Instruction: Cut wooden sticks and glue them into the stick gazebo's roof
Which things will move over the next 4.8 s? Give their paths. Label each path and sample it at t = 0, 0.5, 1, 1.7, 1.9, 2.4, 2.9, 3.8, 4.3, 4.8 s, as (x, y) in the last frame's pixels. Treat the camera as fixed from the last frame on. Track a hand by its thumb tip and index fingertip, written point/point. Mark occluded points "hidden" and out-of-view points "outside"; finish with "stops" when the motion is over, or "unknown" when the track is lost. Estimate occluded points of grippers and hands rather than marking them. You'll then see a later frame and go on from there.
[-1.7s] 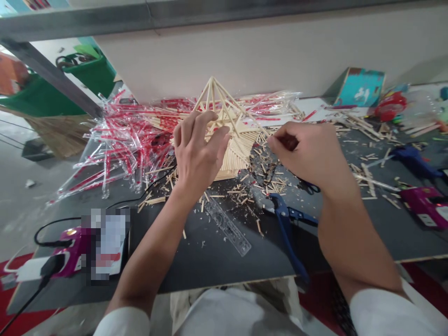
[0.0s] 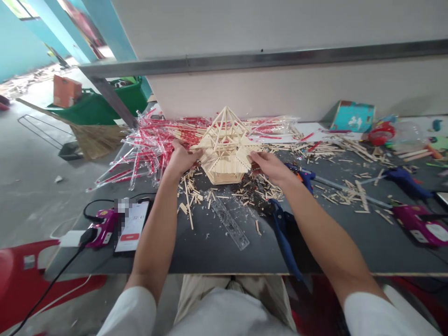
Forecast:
wooden stick gazebo: (225, 149) (229, 142) (232, 133) (231, 138) (231, 139) (232, 142) (232, 140) (228, 151) stops
left hand: (204, 150)/(189, 142) (207, 153)/(197, 132) (206, 152)/(198, 130) (207, 153)/(200, 131) (207, 154)/(200, 132) (207, 153)/(203, 140) (199, 138)/(200, 138) (200, 150)/(196, 156) (200, 153)/(195, 157) (155, 137)/(149, 127)
right hand: (248, 152)/(252, 159) (251, 156)/(259, 152) (256, 155)/(261, 143) (253, 158)/(258, 149) (254, 159)/(259, 150) (255, 154)/(259, 152) (257, 149)/(258, 153) (246, 169)/(251, 177) (255, 202)/(262, 206) (268, 214)/(269, 217)

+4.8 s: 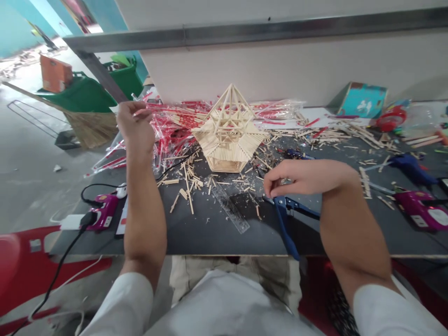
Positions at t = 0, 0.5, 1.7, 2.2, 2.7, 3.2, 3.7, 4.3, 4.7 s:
long wooden stick: (189, 190) (189, 190) (189, 190) (189, 190) (189, 190) (189, 190) (189, 190) (184, 186) (181, 184)
left hand: (151, 119)/(143, 107) (196, 141)/(190, 144) (200, 164)/(195, 163) (192, 161)/(184, 160) (188, 161)/(175, 165) (193, 172)/(180, 171) (194, 176)/(184, 173) (190, 163)/(185, 164) (192, 158)/(182, 160)
right hand: (270, 197)/(270, 200) (262, 174)/(254, 172) (289, 279)/(247, 252) (255, 245)/(257, 263) (264, 203)/(263, 213) (276, 204)/(269, 213) (270, 207)/(272, 211) (278, 208)/(267, 212) (280, 208)/(267, 213)

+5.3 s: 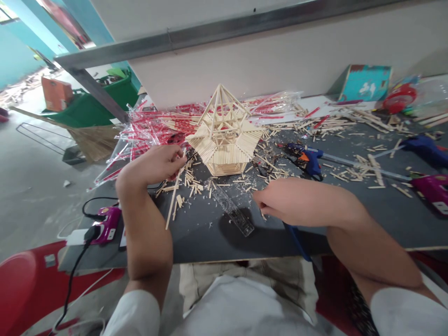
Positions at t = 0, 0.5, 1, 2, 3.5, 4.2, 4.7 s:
long wooden stick: (174, 190) (174, 189) (175, 188) (187, 180) (182, 183) stops
left hand: (187, 162)/(179, 166) (188, 162)/(179, 167) (190, 161)/(181, 166) (199, 153)/(193, 158) (196, 157)/(192, 161) stops

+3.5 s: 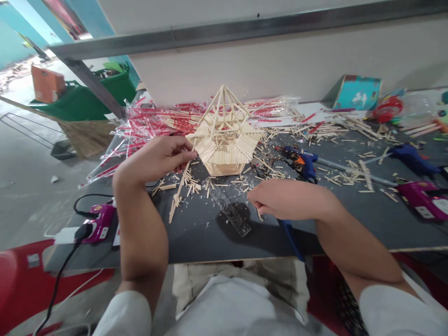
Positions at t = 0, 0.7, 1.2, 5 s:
long wooden stick: (182, 181) (182, 181) (183, 181) (202, 170)
left hand: (197, 156)/(192, 159) (198, 158)/(192, 160) (197, 157)/(192, 161) (215, 152)/(211, 155)

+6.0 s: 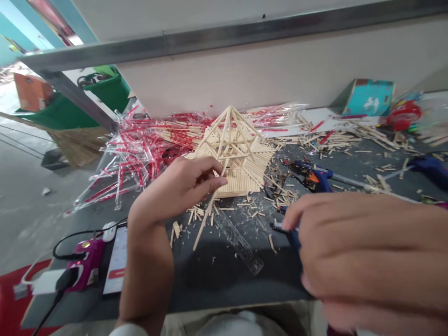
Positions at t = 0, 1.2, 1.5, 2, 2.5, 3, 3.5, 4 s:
long wooden stick: (211, 201) (237, 161) stops
left hand: (226, 181)/(220, 183) (235, 154)/(231, 155) (233, 155)/(228, 162) (233, 156)/(228, 164) stops
right hand: (310, 278)/(302, 282) (238, 182)/(248, 195) (237, 182)/(245, 195) stops

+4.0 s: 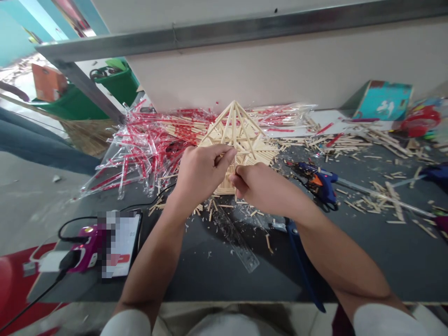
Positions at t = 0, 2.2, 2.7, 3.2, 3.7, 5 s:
right hand: (235, 177)/(241, 191) outside (236, 177)/(240, 185) (231, 170)/(238, 180) (229, 167)/(229, 169) (228, 163)/(233, 172)

